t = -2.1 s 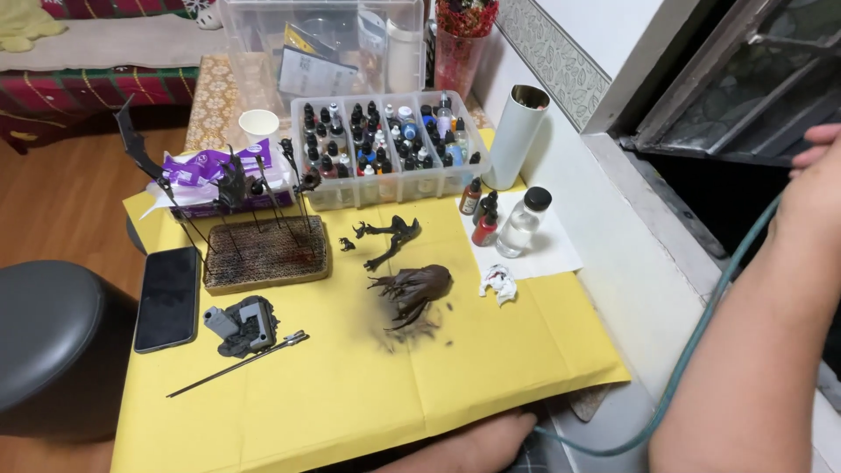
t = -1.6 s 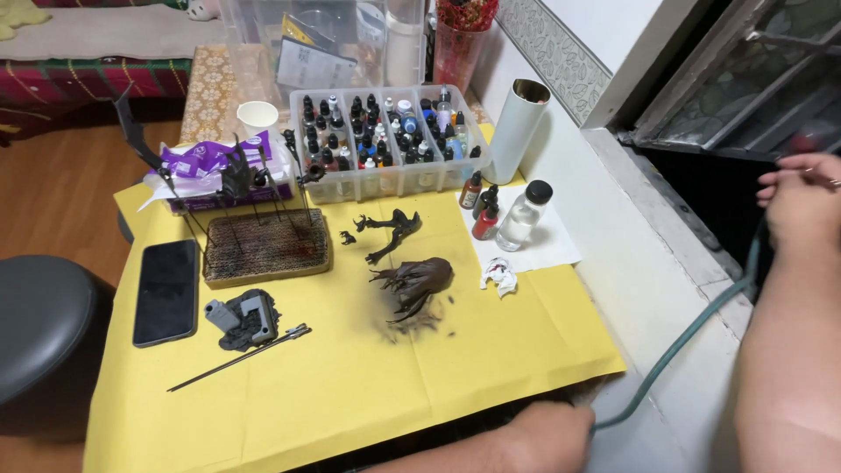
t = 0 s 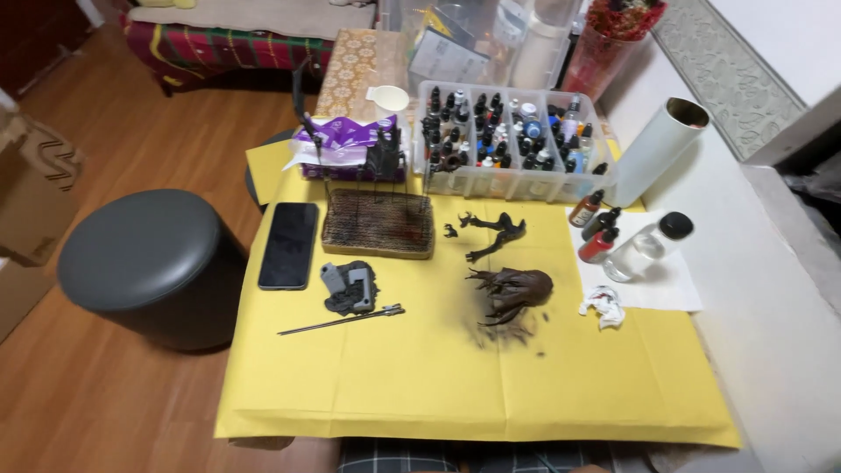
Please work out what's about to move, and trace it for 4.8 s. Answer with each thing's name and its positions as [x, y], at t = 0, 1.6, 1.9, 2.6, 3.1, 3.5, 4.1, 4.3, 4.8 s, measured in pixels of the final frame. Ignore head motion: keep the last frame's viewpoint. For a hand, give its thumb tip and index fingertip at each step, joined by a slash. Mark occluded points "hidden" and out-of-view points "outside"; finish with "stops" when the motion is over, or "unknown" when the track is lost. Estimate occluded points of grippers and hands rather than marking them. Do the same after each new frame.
airbrush with pink handle and green hose: hidden outside outside outside [834, 332] [726, 332] [696, 347] [685, 346] [678, 347]
crumpled white tissue: [603, 306] [603, 306] [603, 306] [603, 306] [614, 295] [626, 284] [675, 286] [668, 285] [668, 288]

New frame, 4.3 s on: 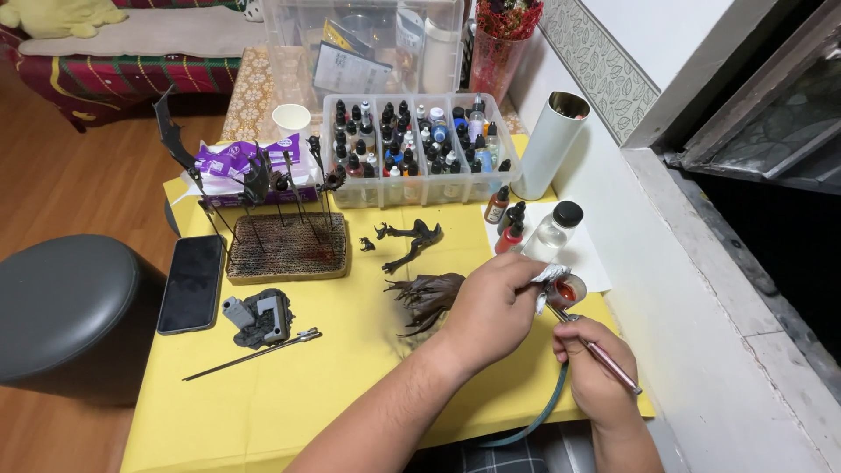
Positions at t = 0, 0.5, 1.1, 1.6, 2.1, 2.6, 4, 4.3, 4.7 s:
airbrush with pink handle and green hose: [578, 331] [573, 333] [572, 332] [576, 336] [569, 334] [569, 343] [578, 339] [578, 340] [570, 356]
crumpled white tissue: [549, 277] [548, 280] [506, 283] [511, 295] [529, 333] [533, 338] [517, 277] stops
red paint dropper bottle: [509, 239] [509, 239] [509, 239] [509, 239] [509, 239] [509, 239] [512, 236] [510, 231] [450, 337]
black bottle cap: [516, 227] [516, 227] [516, 227] [516, 227] [516, 227] [516, 227] [517, 228] [516, 221] [457, 332]
left hand: [526, 288]/[557, 279] [520, 298]/[548, 285] [507, 288]/[514, 263] [511, 300]/[510, 284] [527, 336]/[528, 324] [537, 343]/[542, 337] [522, 244]/[501, 235] [524, 241]/[508, 239] [472, 346]/[475, 316]
right hand: [563, 331]/[555, 335] [559, 336]/[549, 335] [564, 340]/[550, 335] [563, 341]/[553, 333] [539, 344]/[547, 324] [543, 346]/[547, 340] [564, 345]/[562, 339] [563, 344]/[560, 340] [558, 370]/[549, 361]

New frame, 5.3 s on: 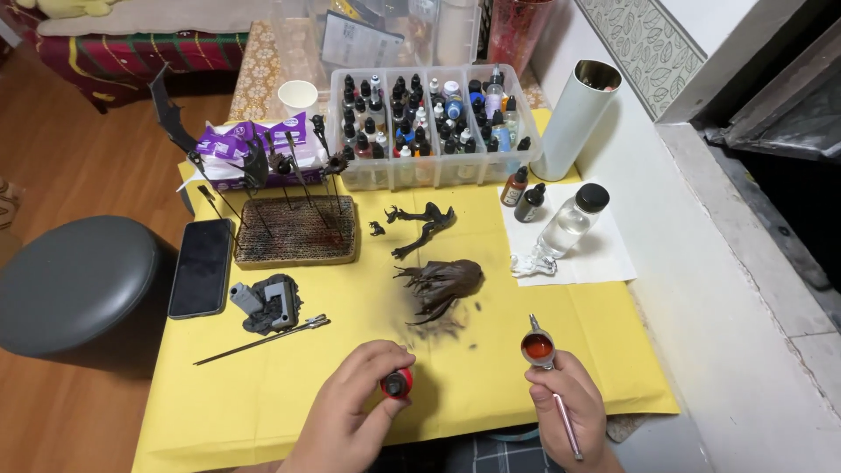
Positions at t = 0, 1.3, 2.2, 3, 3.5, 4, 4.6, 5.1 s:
airbrush with pink handle and green hose: [547, 376] [538, 387] [575, 365] [599, 354] [589, 346] [586, 348] [588, 347] [592, 347]
crumpled white tissue: [532, 264] [532, 264] [532, 264] [556, 256] [580, 297] [570, 304] [554, 310] [538, 240]
red paint dropper bottle: [396, 384] [395, 358] [381, 336] [390, 338] stops
black bottle cap: [394, 385] [394, 356] [382, 332] stops
left hand: [402, 393]/[414, 361] [408, 373]/[405, 346] [394, 351]/[381, 318] [523, 275]/[533, 273] [546, 301]/[583, 295] [541, 315]/[572, 306] [531, 312]/[558, 306] [525, 246]/[527, 242]
right hand: [536, 388]/[527, 376] [528, 406]/[516, 388] [565, 378]/[550, 370] [587, 361]/[576, 352] [577, 353]/[564, 346] [574, 354]/[563, 350] [574, 354]/[562, 346] [581, 353]/[569, 346]

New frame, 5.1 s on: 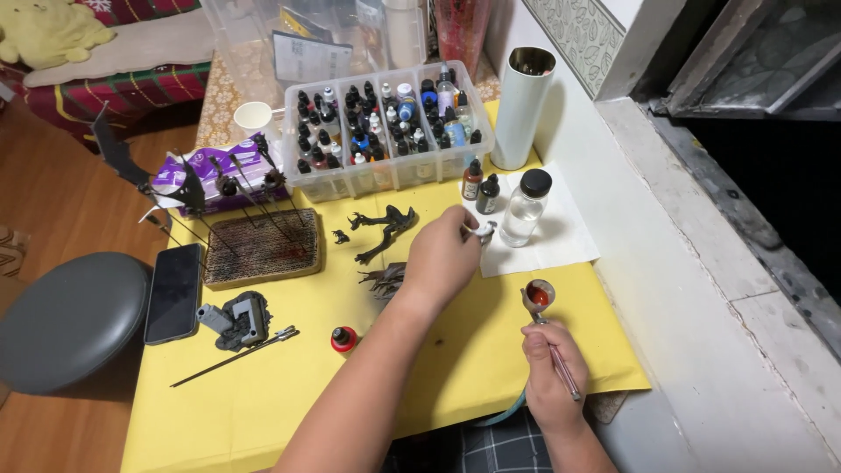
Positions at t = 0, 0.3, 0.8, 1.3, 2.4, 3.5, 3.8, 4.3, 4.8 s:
airbrush with pink handle and green hose: [545, 331] [545, 328] [545, 328] [547, 330] [485, 332] [442, 339] [465, 322] [455, 329] [454, 327]
red paint dropper bottle: [344, 342] [344, 342] [344, 342] [344, 342] [359, 348] [416, 367] [416, 363] [418, 360] [420, 354]
black bottle cap: [340, 335] [340, 335] [340, 335] [340, 335] [361, 343] [430, 356] [436, 350] [436, 349] [435, 343]
left hand: [469, 239]/[473, 235] [471, 227]/[479, 224] [474, 245]/[482, 244] [484, 254]/[489, 254] [372, 357]/[368, 339] [427, 386]/[421, 356] [428, 380]/[422, 356] [430, 375]/[422, 355] [430, 372]/[423, 346]
right hand: [534, 338]/[524, 333] [536, 337]/[525, 332] [535, 336]/[525, 333] [538, 337]/[526, 335] [476, 344]/[464, 334] [436, 359]/[423, 348] [440, 360]/[446, 327] [434, 355]/[438, 342] [441, 352]/[431, 334]

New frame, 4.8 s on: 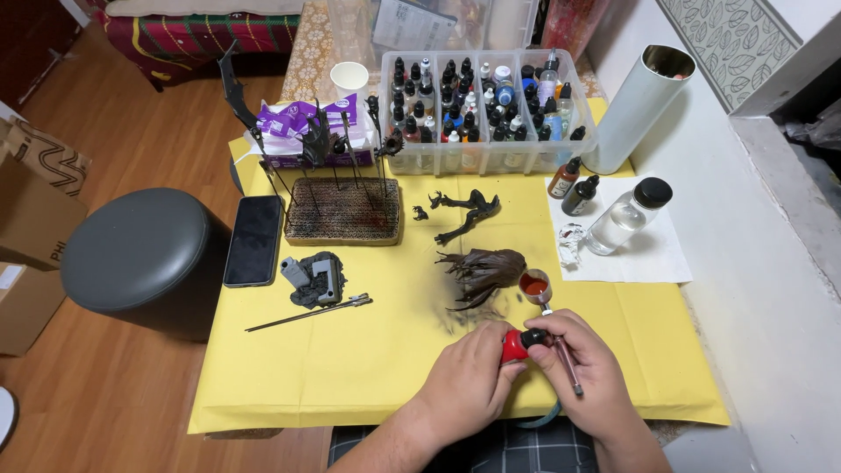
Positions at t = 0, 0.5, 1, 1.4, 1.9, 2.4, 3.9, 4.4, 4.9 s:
airbrush with pink handle and green hose: [551, 325] [549, 320] [547, 322] [572, 342] [569, 358] [567, 345] [561, 324] stops
red paint dropper bottle: [511, 346] [509, 342] [508, 343] [500, 352] [475, 337] [473, 337] [529, 210] [538, 217] [538, 217]
black bottle cap: [534, 338] [532, 333] [534, 336] [559, 350] [550, 361] [551, 356] [549, 334] stops
left hand: [521, 365]/[513, 337] [517, 360]/[508, 337] [516, 361]/[507, 339] [504, 365]/[515, 339] [478, 350]/[487, 322] [476, 351]/[484, 323] [541, 232]/[548, 229] [550, 236]/[549, 238] [551, 236]/[548, 240]
right hand: [533, 347]/[524, 327] [530, 345]/[525, 321] [530, 343]/[524, 328] [553, 359]/[548, 339] [542, 363]/[542, 345] [546, 364]/[543, 345] [549, 349]/[540, 331] stops

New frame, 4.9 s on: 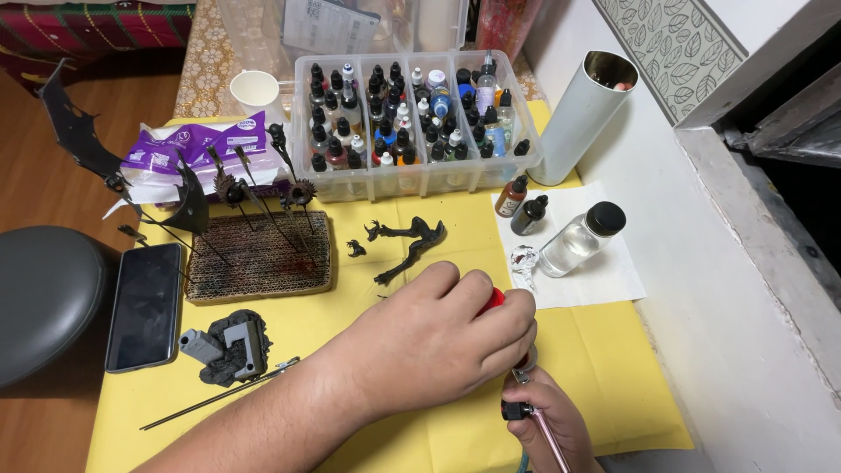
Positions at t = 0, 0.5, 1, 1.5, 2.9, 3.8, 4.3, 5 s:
airbrush with pink handle and green hose: [527, 390] [528, 389] [529, 389] [530, 391] [512, 422] [509, 398] stops
red paint dropper bottle: [491, 300] [494, 300] [493, 300] [480, 295] [460, 465] [456, 431] [454, 429] [455, 423]
black bottle cap: [515, 410] [516, 410] [517, 410] [516, 411] [506, 445] [496, 422] [491, 421] [490, 413]
left hand: [509, 320]/[506, 322] [509, 322]/[507, 324] [514, 320]/[507, 324] [489, 330]/[510, 313] [458, 447]/[481, 468] [462, 449]/[449, 414] [457, 447]/[443, 417] [456, 441]/[443, 411]
right hand: [516, 424]/[504, 397] [516, 424]/[505, 398] [517, 425]/[505, 398] [517, 426]/[505, 399] [507, 455]/[490, 440] [486, 443]/[489, 411] [485, 434]/[487, 414] [487, 423]/[479, 402]

